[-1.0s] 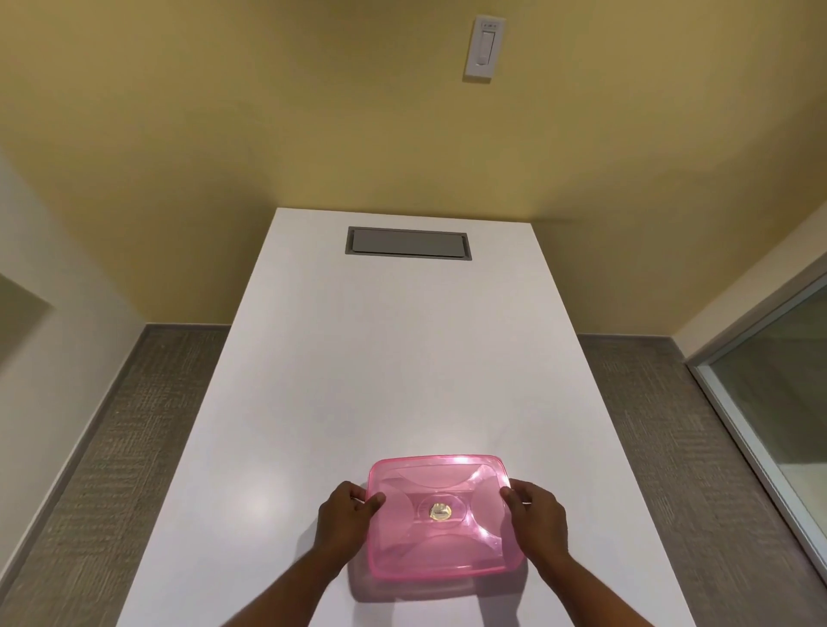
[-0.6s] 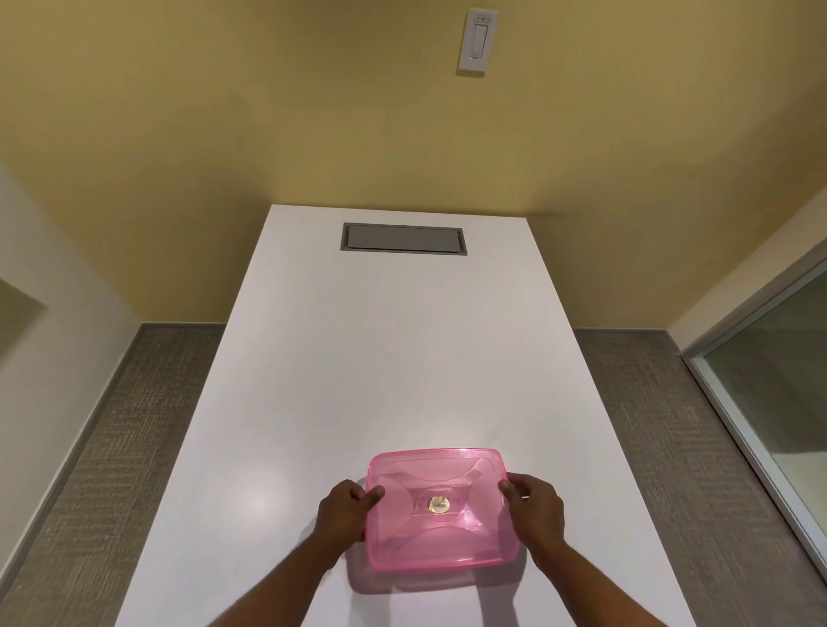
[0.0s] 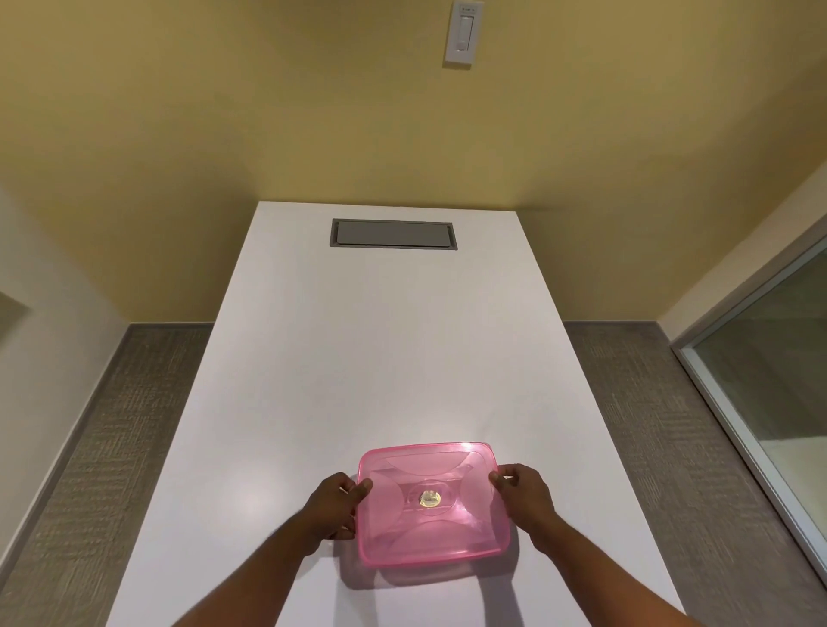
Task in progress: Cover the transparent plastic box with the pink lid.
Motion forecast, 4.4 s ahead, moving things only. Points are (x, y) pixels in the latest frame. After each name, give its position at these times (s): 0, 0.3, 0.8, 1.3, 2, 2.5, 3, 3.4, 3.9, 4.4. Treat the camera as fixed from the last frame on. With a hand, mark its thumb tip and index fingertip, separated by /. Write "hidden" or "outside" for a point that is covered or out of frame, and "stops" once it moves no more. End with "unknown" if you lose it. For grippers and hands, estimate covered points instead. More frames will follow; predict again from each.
pink plastic lid: (430, 502) (430, 503) (430, 503) (429, 501) (429, 497) (429, 497) (421, 450) (402, 394) stops
transparent plastic box: (429, 518) (429, 518) (429, 518) (429, 518) (429, 518) (432, 517) (424, 469) (405, 411) (405, 412) (403, 404)
left hand: (371, 479)/(354, 498) (364, 453)/(357, 483) (359, 449)/(363, 476) (359, 444)/(364, 471) (378, 442)/(362, 474) (377, 440)/(359, 473) (374, 398)/(354, 430) (347, 351)/(342, 375) (347, 354)/(342, 374) (361, 367)/(343, 357)
right hand: (492, 475)/(494, 479) (497, 457)/(496, 480) (497, 445)/(489, 464) (493, 445)/(490, 467) (476, 438)/(487, 456) (474, 438)/(491, 461) (467, 401)/(484, 423) (451, 356)/(463, 372) (447, 357)/(456, 371) (438, 373)/(463, 353)

